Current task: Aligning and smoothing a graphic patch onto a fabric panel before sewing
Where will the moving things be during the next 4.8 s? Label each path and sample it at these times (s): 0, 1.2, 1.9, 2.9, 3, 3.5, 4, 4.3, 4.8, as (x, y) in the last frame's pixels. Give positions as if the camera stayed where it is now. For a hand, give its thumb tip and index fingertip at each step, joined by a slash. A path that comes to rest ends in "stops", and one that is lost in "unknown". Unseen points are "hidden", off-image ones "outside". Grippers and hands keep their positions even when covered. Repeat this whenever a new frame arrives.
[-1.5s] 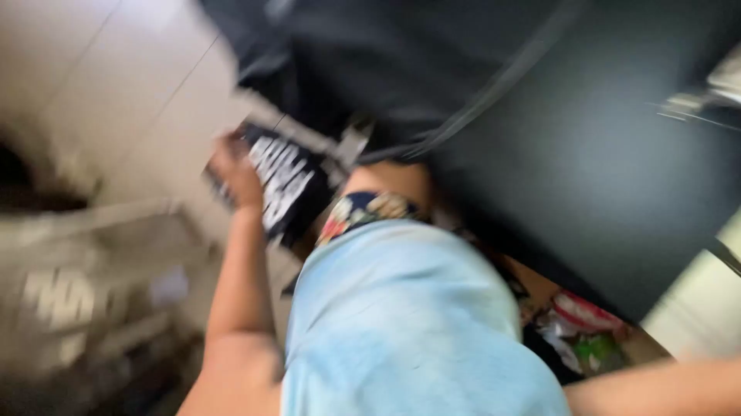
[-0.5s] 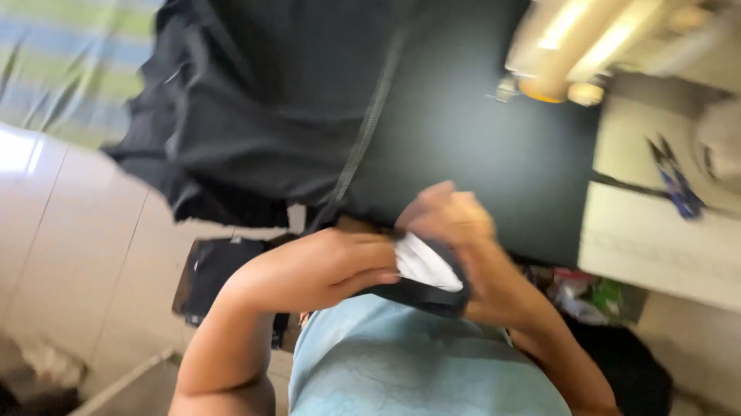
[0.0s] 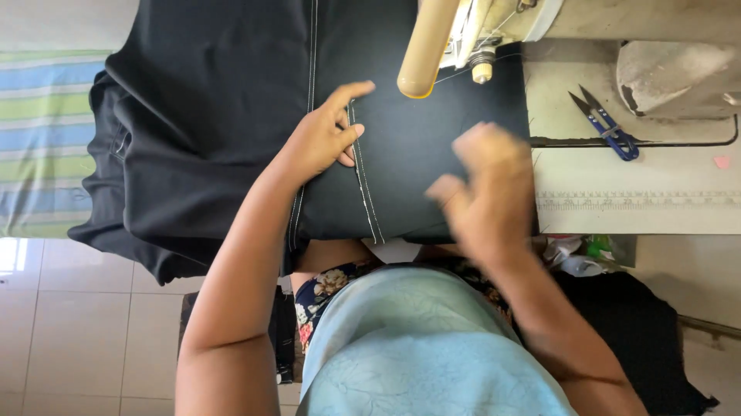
black pocket patch with white lettering: (405, 179) (405, 183) (404, 152) (396, 151) (395, 149) (374, 157) (378, 160) (381, 165) (382, 158)
black fabric panel with white seam: (324, 104) (324, 104) (324, 104) (317, 101) (317, 100) (303, 99) (310, 107) (312, 111) (314, 103)
left hand: (361, 127)/(371, 91) (344, 128)/(335, 113) (343, 96)/(333, 98) (330, 99)/(321, 100) (330, 98)/(321, 99) (314, 107)/(318, 76) (417, 139)/(421, 132) (433, 109)/(426, 104) (430, 110)/(436, 105)
right hand: (418, 192)/(448, 151) (449, 172)/(443, 150) (455, 138)/(445, 125) (441, 145)/(450, 147) (440, 144)/(449, 148) (420, 149)/(422, 135) (424, 174)/(434, 173) (427, 170)/(450, 172) (428, 170)/(451, 173)

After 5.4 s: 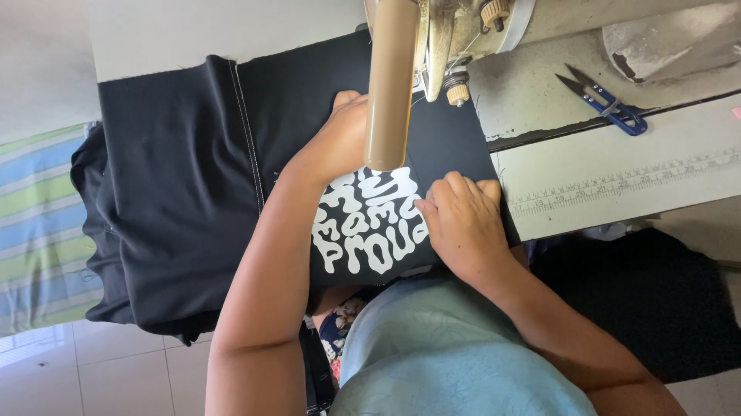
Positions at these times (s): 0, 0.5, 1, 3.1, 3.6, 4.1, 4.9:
black pocket patch with white lettering: (365, 208) (357, 209) (355, 208) (348, 175) stops
black fabric panel with white seam: (278, 173) (266, 171) (266, 169) (268, 169) (270, 178) (256, 167) (266, 166)
left hand: (389, 139)/(389, 143) (329, 165)/(339, 154) (292, 167)/(285, 171) (395, 165)/(388, 118) (286, 150)/(275, 109) (233, 127)/(233, 101) (275, 132)/(263, 111)
right hand: (414, 202)/(436, 211) (400, 178)/(398, 155) (413, 178)/(394, 144) unknown

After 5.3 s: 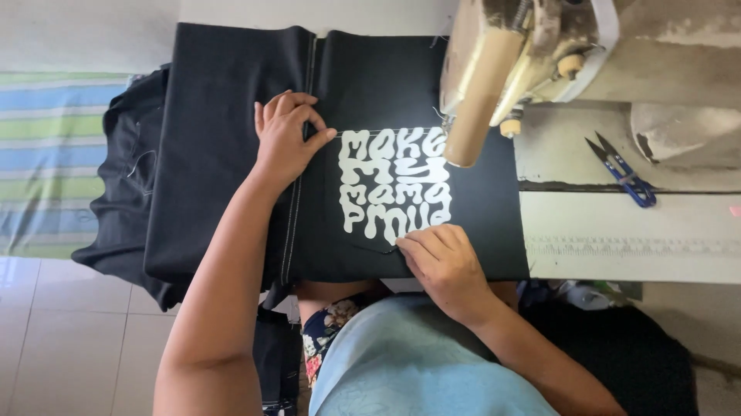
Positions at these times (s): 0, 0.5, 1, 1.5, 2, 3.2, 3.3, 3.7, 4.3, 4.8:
black pocket patch with white lettering: (391, 187) (393, 188) (393, 188) (390, 187) (392, 186) (390, 180) (389, 180) (387, 174) (388, 170) (387, 164)
left hand: (337, 134)/(320, 133) (312, 104)/(311, 73) (409, 162)/(430, 132) (430, 178)/(432, 147) (418, 175)/(421, 153) (340, 152)/(351, 121) (340, 151)/(350, 121) (337, 146)/(347, 116) (342, 143)/(351, 114) (340, 138)/(349, 108)
right hand: (402, 247)/(400, 243) (402, 251)/(397, 245) (405, 254)/(404, 247) (442, 207)/(458, 194) (447, 223)/(445, 215) (478, 236)/(444, 229) (476, 234)/(443, 227) (474, 223)/(443, 219) (479, 229)/(447, 219) (487, 235)/(449, 221)

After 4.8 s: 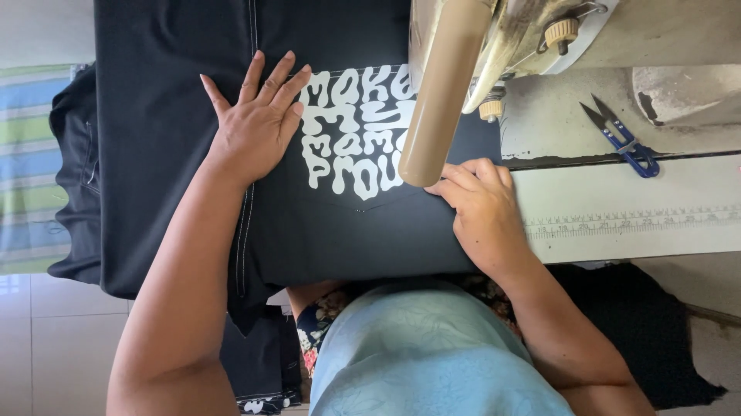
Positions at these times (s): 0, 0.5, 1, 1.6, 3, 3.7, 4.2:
black fabric panel with white seam: (280, 116) (279, 121) (276, 122) (278, 123) (274, 136) (273, 130) (274, 126)
left hand: (300, 103)/(308, 67) (317, 87)/(352, 47) (390, 106)/(406, 74) (407, 155)/(408, 120) (409, 193)/(394, 171) (404, 187)/(393, 171) (385, 176)/(414, 164)
right hand: (472, 200)/(429, 188) (473, 191)/(426, 180) (463, 180)/(432, 191) (435, 161)/(435, 175) (417, 178)/(415, 163) (415, 169)/(417, 161) (454, 176)/(428, 160)

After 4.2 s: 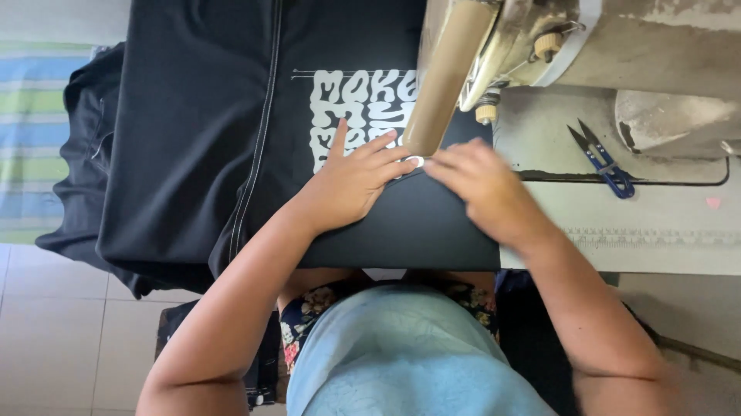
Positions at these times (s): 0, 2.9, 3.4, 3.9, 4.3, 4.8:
black pocket patch with white lettering: (365, 129) (363, 77) (364, 80) (366, 80) (353, 130) (357, 158)
black fabric panel with white seam: (289, 116) (288, 88) (292, 84) (292, 79) (319, 184) (342, 222)
left hand: (387, 174)/(415, 167) (390, 150)/(417, 117) (388, 150)/(416, 123) (390, 149)/(415, 122) (421, 189)/(410, 142) (335, 111)/(336, 79)

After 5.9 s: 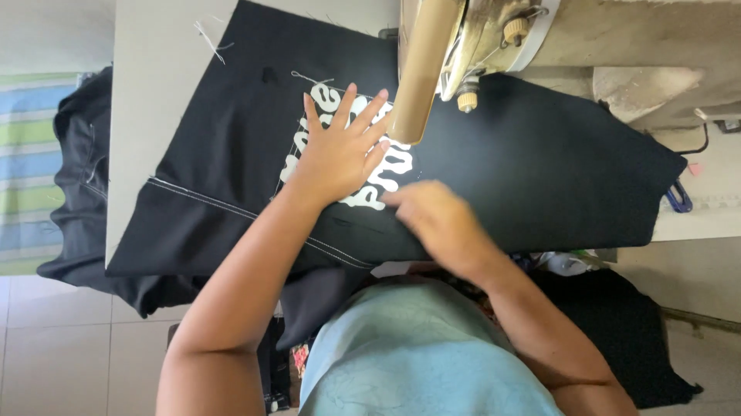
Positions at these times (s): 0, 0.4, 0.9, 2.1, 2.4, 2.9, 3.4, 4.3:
black pocket patch with white lettering: (350, 150) (344, 152) (347, 148) (355, 146) (339, 142) (336, 141) (333, 141) (340, 142)
black fabric panel with white seam: (336, 214) (330, 215) (333, 214) (325, 209) (317, 209) (317, 209) (308, 209) (312, 205)
left hand: (384, 143)/(393, 115) (389, 145)/(395, 109) (390, 148)/(397, 118) (355, 135)/(368, 95) (401, 185)/(391, 177) (402, 185)/(390, 179) (397, 182)/(389, 187) (379, 187)/(404, 173)
right hand: (399, 212)/(386, 200) (399, 163)/(424, 173) (407, 168)/(420, 170) (408, 154)/(402, 159) (401, 168)/(401, 168) (404, 165)/(408, 170) (406, 172)/(403, 165) (471, 192)/(458, 171)

